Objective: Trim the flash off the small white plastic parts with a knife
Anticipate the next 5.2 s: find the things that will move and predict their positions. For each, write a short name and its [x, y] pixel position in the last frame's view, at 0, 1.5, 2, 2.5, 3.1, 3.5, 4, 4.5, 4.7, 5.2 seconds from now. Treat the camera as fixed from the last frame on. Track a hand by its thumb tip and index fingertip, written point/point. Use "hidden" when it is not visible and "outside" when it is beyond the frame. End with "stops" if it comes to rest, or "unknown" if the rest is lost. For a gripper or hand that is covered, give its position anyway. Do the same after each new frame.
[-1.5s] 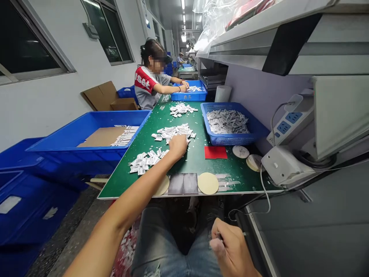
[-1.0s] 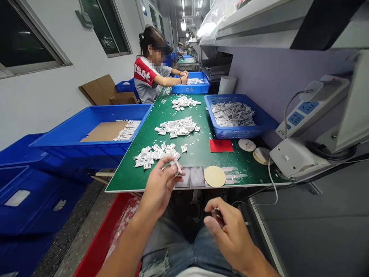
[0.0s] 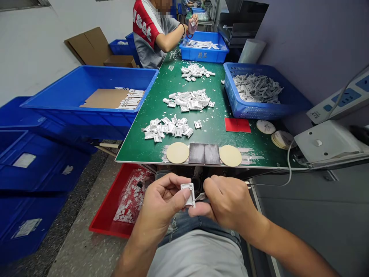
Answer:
small metal trimming knife: [201, 197] [197, 194] [217, 200] [260, 202] [247, 195] [215, 197] [194, 191] [194, 192] [195, 193] [196, 196]
small white plastic part: [188, 194] [188, 196] [207, 170] hidden hidden hidden hidden hidden hidden hidden
small white plastic part: hidden hidden hidden hidden [198, 121] [195, 177] [180, 188] [181, 191] stops
left hand: [191, 189]/[189, 183] [186, 178]/[192, 186] [210, 154]/[212, 157] [213, 111]/[210, 106] [203, 126]/[202, 114] [194, 181]/[195, 168] [182, 183]/[182, 177] [185, 184]/[184, 180] stops
right hand: [191, 216]/[209, 199] [188, 211]/[203, 197] [214, 209]/[214, 205] [264, 209]/[254, 213] [235, 192]/[233, 198] [197, 187]/[193, 181] [183, 207]/[198, 190] [183, 206]/[205, 194] [184, 205]/[205, 196] [187, 207]/[206, 199]

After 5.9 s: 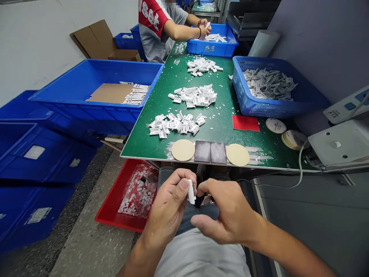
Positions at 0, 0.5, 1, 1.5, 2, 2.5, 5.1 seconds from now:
small metal trimming knife: [206, 200] [199, 197] [202, 198] [213, 198] [262, 226] [261, 227] [169, 161]
small white plastic part: [191, 192] [190, 197] [193, 194] [207, 192] [213, 198] [212, 208] hidden
left hand: [187, 178]/[193, 184] [187, 181]/[193, 189] [188, 179]/[195, 187] [202, 177]/[209, 187] [202, 199]/[201, 197] [206, 217]/[198, 213] unknown
right hand: [194, 216]/[198, 200] [189, 214]/[207, 200] [195, 214]/[208, 200] [210, 211]/[216, 201] [222, 207]/[225, 198] [220, 213]/[220, 207] [140, 169]/[150, 162]

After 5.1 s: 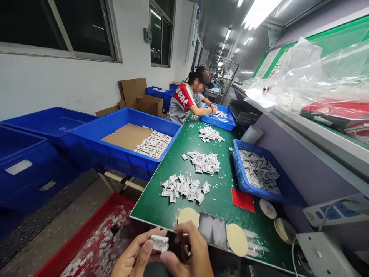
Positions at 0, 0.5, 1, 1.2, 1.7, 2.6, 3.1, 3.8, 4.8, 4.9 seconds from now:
small metal trimming knife: [187, 249] outside [195, 253] [206, 265] [232, 251] [214, 248] [225, 245] [204, 245] outside outside
small white plastic part: [160, 243] outside [175, 247] [193, 246] [201, 228] [205, 239] [207, 235] [199, 243] [210, 188] hidden
right hand: [164, 254]/[169, 243] outside [179, 250]/[179, 266] [193, 255]/[194, 272] [231, 255]/[221, 239] [210, 261]/[223, 256] [214, 244]/[214, 261] [196, 261]/[210, 247] outside outside

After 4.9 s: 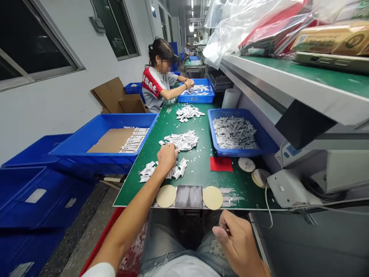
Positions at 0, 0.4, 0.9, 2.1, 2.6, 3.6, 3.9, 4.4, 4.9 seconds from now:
small metal trimming knife: [225, 227] [213, 221] [177, 212] [168, 219] [156, 216] [163, 217] [186, 224] [227, 230] [216, 219]
small white plastic part: hidden [160, 160] [148, 199] [158, 209] [140, 212] [153, 216] [181, 165] hidden hidden
left hand: [182, 151]/[180, 148] [163, 159]/[161, 151] [147, 189]/[157, 185] [158, 198]/[160, 198] [139, 197]/[143, 205] [151, 202]/[156, 209] [179, 170]/[182, 171] [177, 146]/[176, 142] [165, 154]/[166, 151]
right hand: [216, 230]/[224, 238] [202, 221]/[210, 230] [166, 220]/[175, 213] [154, 229]/[175, 221] [138, 234]/[158, 220] [149, 231]/[173, 220] [175, 237]/[188, 231] [218, 229]/[226, 240] [205, 217]/[209, 227]

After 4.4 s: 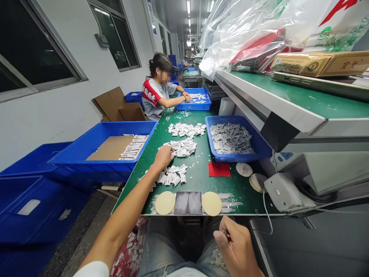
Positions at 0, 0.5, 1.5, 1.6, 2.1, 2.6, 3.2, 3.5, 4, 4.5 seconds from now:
small metal trimming knife: [225, 233] [214, 223] [173, 210] [175, 210] [167, 223] [164, 215] [163, 215] [163, 218] [159, 214] [150, 219]
small white plastic part: hidden [162, 160] [143, 200] [143, 202] [150, 213] [150, 209] [152, 212] [152, 212] [148, 215] [137, 220]
left hand: [176, 152]/[175, 148] [164, 160]/[166, 156] [143, 201]/[140, 204] [144, 201]/[138, 201] [152, 211]/[153, 202] [151, 207]/[151, 200] [154, 211]/[156, 203] [154, 211]/[155, 203] [143, 208]/[151, 206] [134, 202]/[141, 216]
right hand: [216, 232]/[225, 244] [204, 220]/[208, 231] [163, 210]/[164, 214] [164, 210]/[165, 212] [157, 222]/[156, 215] [152, 229]/[170, 215] [153, 226]/[175, 216] [153, 225]/[175, 220] [146, 220]/[149, 239] [132, 237]/[159, 219]

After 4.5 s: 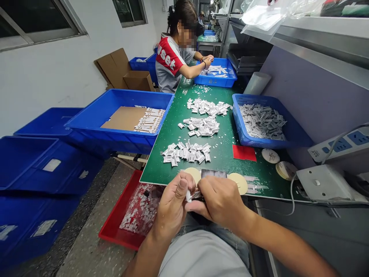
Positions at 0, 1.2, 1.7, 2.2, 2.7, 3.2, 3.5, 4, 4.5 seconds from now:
small metal trimming knife: [197, 195] [260, 210] [260, 202] [222, 194] [220, 192] [224, 196] [213, 198] [209, 196] [208, 200]
small white plastic part: hidden hidden [194, 137] [200, 186] [196, 187] [192, 188] [197, 193] stops
left hand: [182, 177]/[190, 191] [204, 139]/[200, 138] [198, 136]/[196, 134] [203, 181]/[196, 179] [196, 182]/[198, 175] [194, 182]/[194, 168] [201, 189]/[198, 182] stops
right hand: [188, 211]/[202, 195] [260, 214]/[253, 217] [254, 200]/[249, 208] [215, 205]/[221, 195] [209, 196]/[217, 195] [213, 201]/[218, 195] [207, 214]/[219, 197] [203, 211]/[218, 196] [202, 209]/[218, 200]

